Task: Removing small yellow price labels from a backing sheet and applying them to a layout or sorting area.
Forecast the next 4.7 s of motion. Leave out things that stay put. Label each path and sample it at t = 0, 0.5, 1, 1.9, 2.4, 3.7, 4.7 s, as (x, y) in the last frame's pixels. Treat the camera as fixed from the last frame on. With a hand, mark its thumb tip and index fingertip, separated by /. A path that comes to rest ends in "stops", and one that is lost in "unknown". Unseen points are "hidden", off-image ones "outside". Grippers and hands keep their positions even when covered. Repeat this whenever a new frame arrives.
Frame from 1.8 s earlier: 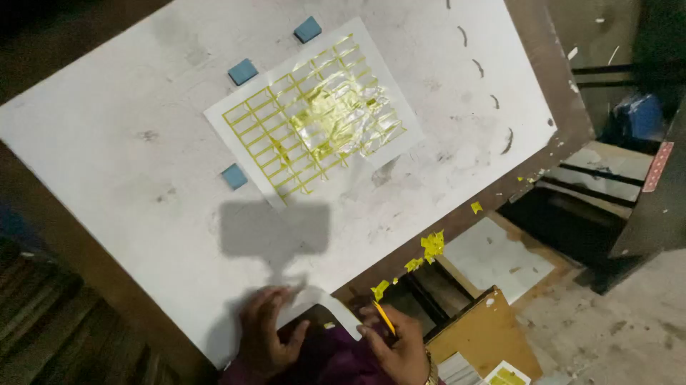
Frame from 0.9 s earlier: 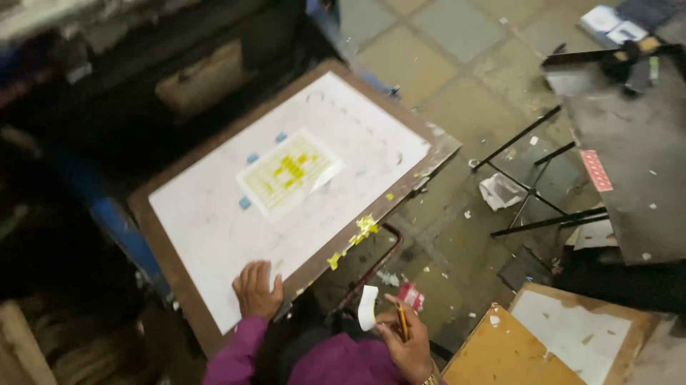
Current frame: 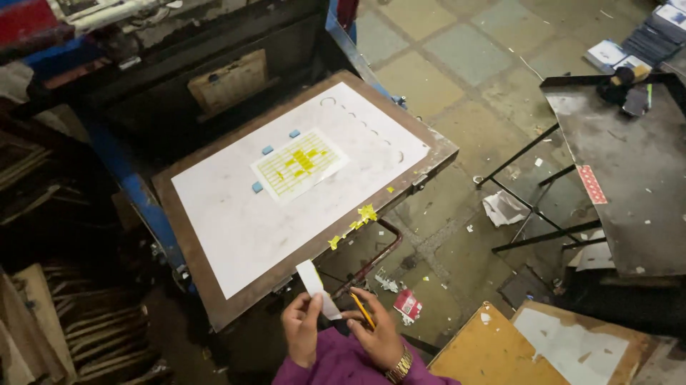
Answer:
yellow utility knife: (363, 311) (349, 340) (302, 328) (284, 318) (275, 313) stops
yellow price label sheet: (300, 166) (300, 166) (300, 166) (300, 166) (300, 166) (260, 164) (235, 166)
white paper strip: (318, 290) (305, 315) (267, 337) (254, 284) (305, 257) (322, 222) (322, 212)
left hand: (317, 297)/(323, 297) (294, 324)/(308, 323) (258, 338)/(269, 337) (251, 291)/(258, 291) (274, 266)/(267, 246) (255, 224)/(255, 229) (225, 257)/(218, 246)
right hand: (349, 322)/(353, 290) (341, 350)/(337, 331) (301, 338)/(300, 328) (261, 283)/(261, 282) (309, 262)/(309, 263) (325, 223)/(330, 213) (328, 214)/(335, 202)

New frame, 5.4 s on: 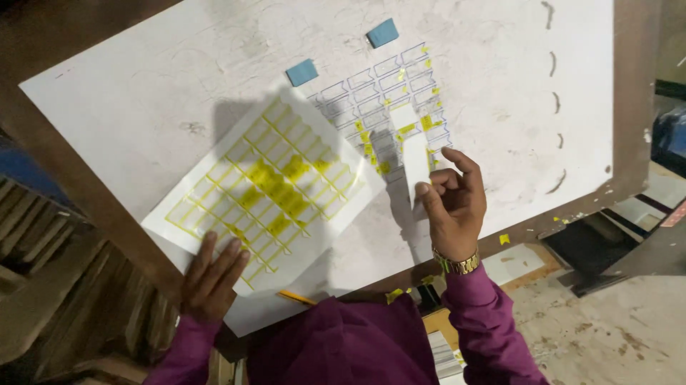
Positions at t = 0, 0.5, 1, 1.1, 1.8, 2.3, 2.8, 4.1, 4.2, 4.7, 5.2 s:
yellow price label sheet: (266, 190) (270, 195) (257, 207) (254, 211) (253, 212) (241, 197) (241, 197) (236, 199) (235, 197) (222, 205) (226, 204)
white paper strip: (416, 166) (409, 190) (322, 314) (316, 308) (324, 310) (353, 266) (380, 229) (405, 202) (402, 200) stops
left hand: (222, 266)/(244, 251) (224, 262)/(250, 249) (218, 261)/(241, 252) (224, 261)/(240, 254) (217, 262)/(236, 250) (229, 249)/(211, 242) (230, 250)/(209, 243) (230, 251)/(211, 245) (231, 250)/(213, 243) (217, 259)/(200, 245) (223, 261)/(204, 244)
right hand: (422, 185)/(447, 150) (416, 201)/(438, 167) (333, 311)/(315, 272) (327, 309)/(309, 267) (332, 311)/(318, 270) (365, 263)/(361, 227) (391, 221)/(396, 184) (424, 193)/(441, 152) stops

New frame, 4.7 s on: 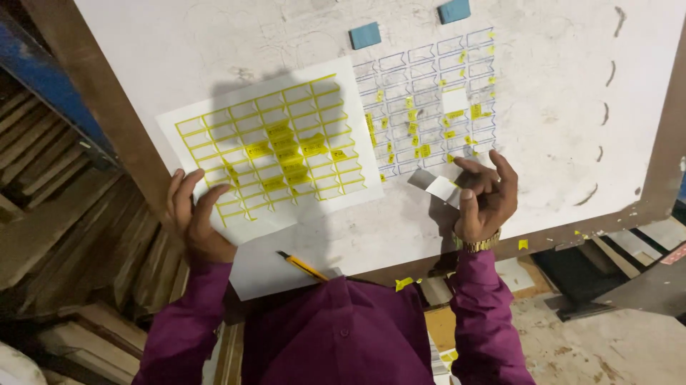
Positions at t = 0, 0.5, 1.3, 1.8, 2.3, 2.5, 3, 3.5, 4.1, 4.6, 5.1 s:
yellow price label sheet: (272, 148) (275, 149) (267, 149) (268, 152) (269, 153) (267, 152) (265, 162) (256, 166) (260, 162) stops
white paper strip: (445, 190) (446, 188) (411, 189) (410, 169) (410, 153) (403, 143) (368, 204) (282, 257) (286, 238) (276, 216) (264, 198)
left hand: (239, 207)/(226, 188) (244, 210)/(230, 188) (244, 203)/(229, 191) (239, 206)/(228, 191) (238, 206)/(229, 192) (239, 205)/(229, 191) (232, 215)/(222, 196) (210, 218)/(217, 199) (214, 218)/(222, 196) (215, 214)/(220, 195) (217, 211)/(222, 192)
right hand: (468, 186)/(498, 152) (469, 186)/(498, 152) (423, 187)/(443, 143) (425, 169)/(455, 114) (423, 149)/(458, 90) (417, 142)/(445, 75) (387, 194)/(386, 145) (295, 254)/(274, 194) (300, 234)/(283, 171) (294, 214)/(269, 147) (286, 196)/(257, 126)

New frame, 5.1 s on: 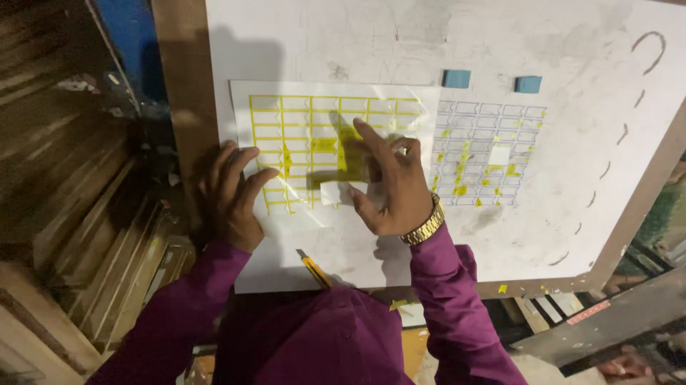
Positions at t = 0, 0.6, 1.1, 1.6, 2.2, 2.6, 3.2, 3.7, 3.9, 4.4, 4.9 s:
yellow price label sheet: (330, 153) (334, 148) (339, 140) (339, 143) (328, 142) (335, 138) (326, 147) stops
white paper strip: (339, 192) (379, 229) (472, 203) (475, 195) (476, 177) (475, 151) (493, 167) (473, 165) stops
left hand: (257, 188)/(273, 171) (273, 194)/(280, 170) (305, 195)/(283, 169) (309, 188)/(286, 170) (293, 185)/(277, 168) (303, 180)/(282, 166) (275, 191)/(251, 166) (358, 173)/(388, 160) (461, 165)/(481, 154) (460, 159)/(478, 147) (454, 160)/(478, 145)
right hand: (356, 197)/(363, 122) (400, 225)/(425, 176) (473, 225)/(517, 206) (492, 204)/(537, 178) (501, 189)/(541, 161) (500, 164)/(539, 131) (495, 187)/(539, 164) (480, 186)/(518, 162) (482, 185)/(520, 160) stops

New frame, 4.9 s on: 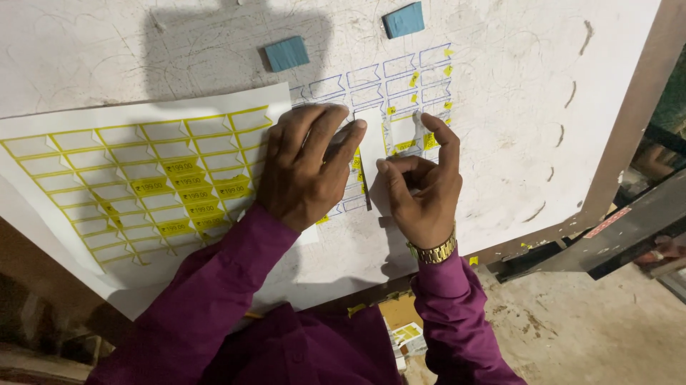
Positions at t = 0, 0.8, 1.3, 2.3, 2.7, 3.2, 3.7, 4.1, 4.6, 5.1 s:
white paper strip: (372, 144) (373, 149) (375, 167) (371, 152) (372, 153) (371, 159) (369, 157) stops
left hand: (340, 150)/(359, 125) (340, 148)/(353, 123) (344, 145)/(351, 128) (361, 179)/(356, 124) (360, 180)/(357, 126) (362, 179)/(355, 131) (360, 179)/(352, 134) (369, 172)/(354, 130) (373, 173)/(360, 127) (379, 172)/(361, 126)
right hand: (385, 165)/(426, 118) (391, 165)/(420, 124) (389, 199)/(414, 164) (377, 202)/(414, 170) (379, 203)/(415, 172) (374, 206)/(412, 173) (380, 203)/(418, 172) (382, 199)/(415, 164) (394, 193)/(429, 166) (392, 195)/(427, 163)

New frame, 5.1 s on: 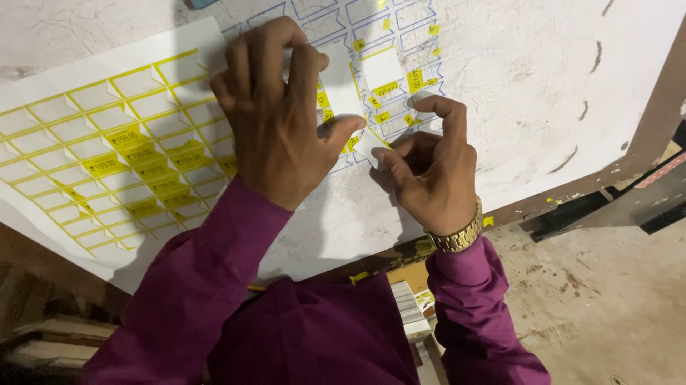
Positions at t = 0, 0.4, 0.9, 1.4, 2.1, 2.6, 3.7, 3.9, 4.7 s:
white paper strip: (346, 101) (346, 100) (348, 102) (342, 102) (346, 100) (352, 105) (360, 179) (420, 211) (420, 211)
small white paper scrap: hidden hidden hidden hidden (360, 161) (365, 186) (380, 217) (385, 230) outside
left hand: (361, 124)/(321, 64) (364, 120)/(319, 64) (362, 118)/(320, 64) (359, 128)/(325, 63) (361, 122)/(336, 74) (366, 131)/(336, 73) (385, 155)/(333, 92) (379, 195)/(338, 142) outside
right hand: (380, 151)/(420, 106) (377, 150)/(412, 116) (370, 157)/(402, 125) (358, 163)/(389, 136) (366, 173)/(401, 152) (376, 196)/(420, 161) (396, 230)/(445, 199) (389, 246)/(438, 214) (359, 384)/(386, 357)

